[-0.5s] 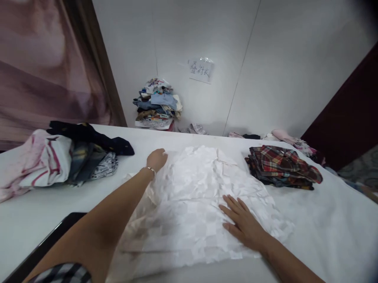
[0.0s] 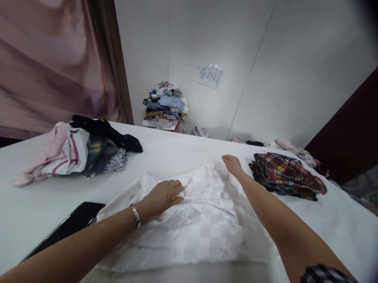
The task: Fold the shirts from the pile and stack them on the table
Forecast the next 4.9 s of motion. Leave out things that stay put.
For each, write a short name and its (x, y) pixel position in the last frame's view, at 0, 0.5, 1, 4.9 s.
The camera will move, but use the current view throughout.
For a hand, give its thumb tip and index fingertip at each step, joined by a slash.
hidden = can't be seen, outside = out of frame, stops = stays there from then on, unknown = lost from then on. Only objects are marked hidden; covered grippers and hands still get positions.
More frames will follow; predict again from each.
white checkered shirt: (192, 216) (188, 215) (188, 210) (213, 248)
right hand: (224, 160)/(220, 159) (224, 151)/(221, 152) (228, 159)/(229, 157) outside

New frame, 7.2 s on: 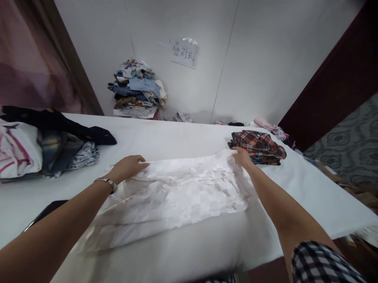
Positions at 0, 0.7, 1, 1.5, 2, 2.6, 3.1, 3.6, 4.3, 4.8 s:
white checkered shirt: (180, 195) (182, 195) (184, 192) (180, 193) (185, 194) (188, 193) (190, 191) stops
left hand: (148, 164)/(144, 164) (146, 164)/(143, 165) (144, 163)/(143, 159) (164, 182)/(165, 185) (162, 190)/(162, 183) (120, 183)/(118, 185) (121, 178)/(117, 173) (124, 179)/(119, 178) (131, 195)/(136, 191) (73, 236)/(82, 224)
right hand: (234, 153)/(230, 150) (238, 160)/(236, 160) (239, 162)/(235, 158) (223, 171)/(221, 170) (223, 173)/(219, 168) (221, 177)/(219, 170) stops

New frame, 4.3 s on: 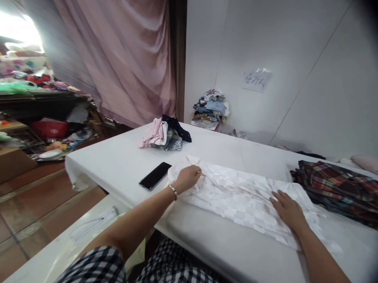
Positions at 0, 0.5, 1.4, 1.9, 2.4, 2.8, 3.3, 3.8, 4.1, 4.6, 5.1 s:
white checkered shirt: (237, 195) (237, 195) (237, 195) (235, 195) (232, 197) (232, 196) (225, 189) (223, 187) (222, 186) (221, 188) (209, 184)
left hand: (198, 172)/(200, 172) (171, 179)/(173, 176) (174, 180)/(183, 175) (176, 180)/(179, 184) (180, 174)/(179, 178) (178, 172)/(178, 175) (181, 193)/(183, 185) (225, 196)/(226, 183) (221, 197)/(222, 186) stops
right hand: (272, 199)/(271, 193) (273, 200)/(272, 194) (272, 199)/(272, 194) (241, 190)/(238, 180) (177, 212)/(175, 196) (176, 205)/(174, 191) (223, 207)/(219, 199) (329, 227)/(335, 228) (318, 205)/(323, 211) (311, 209)/(311, 211) (259, 185)/(261, 183)

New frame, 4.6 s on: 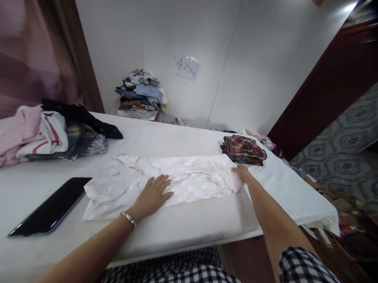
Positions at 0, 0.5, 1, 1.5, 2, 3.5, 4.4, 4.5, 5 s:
white checkered shirt: (171, 181) (156, 182) (160, 182) (156, 183) (146, 187) (168, 185) (176, 187) stops
left hand: (171, 192)/(172, 182) (171, 193)/(171, 182) (170, 193)/(172, 183) (171, 189)/(172, 178) (152, 174)/(149, 169) (180, 184)/(176, 171) (182, 202)/(184, 189) (183, 204)/(185, 190) (165, 216)/(163, 216)
right hand: (233, 169)/(233, 170) (202, 165)/(203, 163) (215, 168)/(219, 173) (199, 162)/(202, 161) (175, 167)/(177, 166) (197, 174)/(202, 164) (199, 163)/(198, 159) (200, 164)/(199, 160) (189, 167)/(188, 158)

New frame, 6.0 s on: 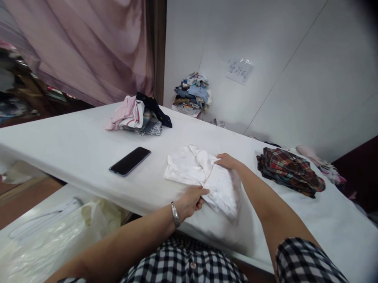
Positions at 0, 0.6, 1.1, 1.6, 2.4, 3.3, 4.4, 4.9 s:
white checkered shirt: (204, 178) (209, 152) (197, 174) (200, 175) (202, 177) (206, 175) (203, 177) (203, 176)
left hand: (210, 191)/(204, 192) (196, 158)/(198, 158) (178, 198)/(182, 200) (179, 171)/(174, 177) (179, 169)/(179, 165) (197, 184)/(198, 172) (198, 159)/(198, 160) unknown
right hand: (215, 163)/(215, 162) (227, 138)/(229, 139) (224, 189)/(225, 190) (214, 169)/(215, 163) (224, 177)/(222, 168) (218, 182)/(216, 173) (223, 174)/(221, 168) (226, 172)/(225, 167)

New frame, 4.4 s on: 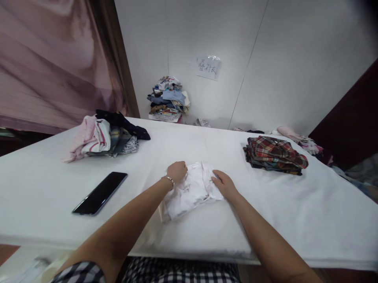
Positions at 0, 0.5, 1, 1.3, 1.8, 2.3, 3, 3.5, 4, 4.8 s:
white checkered shirt: (192, 189) (191, 189) (186, 186) (182, 187) (179, 187) (193, 173) (249, 153) (278, 142) (278, 146) (278, 146)
right hand: (212, 178)/(211, 172) (215, 176)/(214, 171) (208, 191)/(205, 196) (203, 179)/(199, 188) (193, 178)/(187, 180) (205, 170)/(207, 164) unknown

